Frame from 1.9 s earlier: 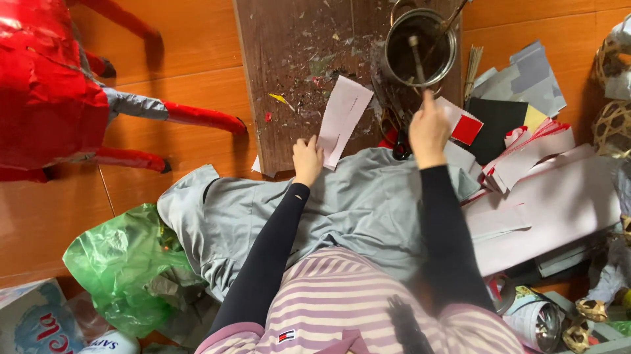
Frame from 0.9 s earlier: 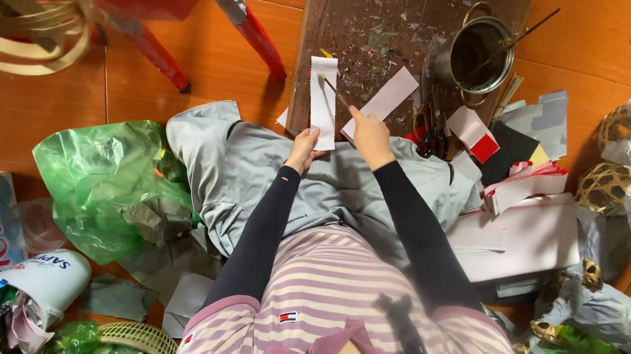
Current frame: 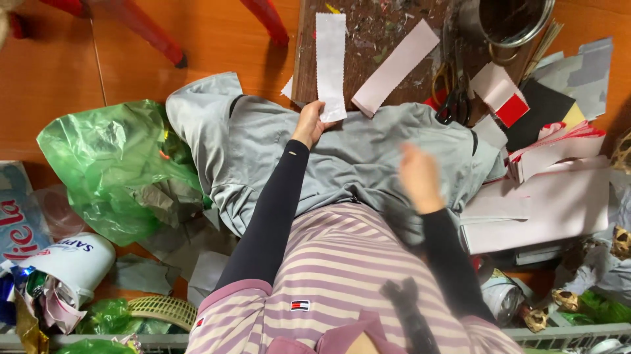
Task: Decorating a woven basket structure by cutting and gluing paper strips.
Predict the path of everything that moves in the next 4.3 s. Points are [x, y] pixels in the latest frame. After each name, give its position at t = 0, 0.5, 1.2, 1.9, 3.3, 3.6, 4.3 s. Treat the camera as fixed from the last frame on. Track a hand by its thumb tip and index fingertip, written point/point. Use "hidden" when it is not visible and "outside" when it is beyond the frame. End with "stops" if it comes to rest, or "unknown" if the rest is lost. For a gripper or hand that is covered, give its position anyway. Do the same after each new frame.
thin wooden glue brush: [426, 70] [519, 33] stops
red-and-white serrated paper strip: [331, 67] [334, 78] [256, 85] outside hidden hidden hidden
left hand: [323, 100]/[332, 99] [320, 91]/[329, 84] [240, 77]/[255, 66] [155, 6]/outside outside outside outside
right hand: [409, 155]/[405, 145] [410, 74]/[399, 82] [270, 74]/[253, 64] [224, 22]/outside outside outside outside

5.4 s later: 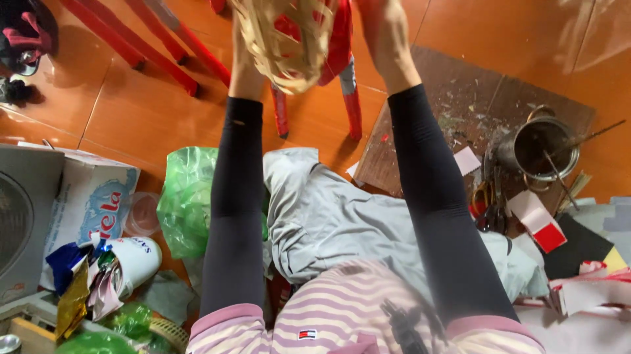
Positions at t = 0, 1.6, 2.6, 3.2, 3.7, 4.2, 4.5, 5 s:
thin wooden glue brush: [559, 178] [559, 178] [559, 178] [601, 196] [560, 180] [429, 190] [422, 181] [407, 247]
red-and-white serrated paper strip: hidden hidden [443, 182] [443, 183] [411, 184] [404, 187] stops
left hand: [240, 20]/outside [257, 62]/[260, 51] [411, 195]/[407, 185] [415, 198]/[413, 187] [399, 202]/[403, 202] [395, 206]/[400, 205] [393, 210]/[397, 210] [391, 204]/[400, 206]

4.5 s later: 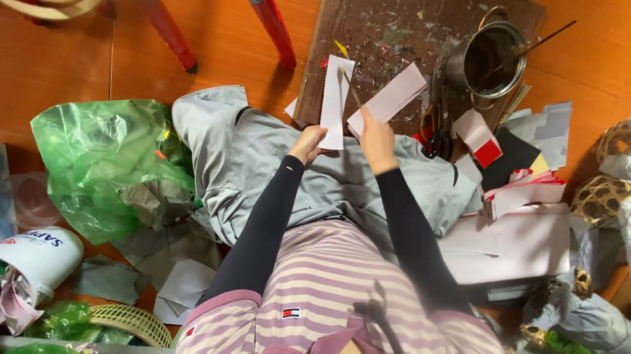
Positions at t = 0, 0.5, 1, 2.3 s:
thin wooden glue brush: [353, 92] [343, 167] [516, 70] [481, 131]
red-and-white serrated paper strip: [335, 102] [337, 98] [335, 92] outside
left hand: [328, 129]/[333, 128] [325, 122]/[335, 124] [324, 114]/[334, 109] outside
right hand: [365, 123]/[359, 109] [364, 193]/[358, 181] [505, 102]/[513, 89] outside

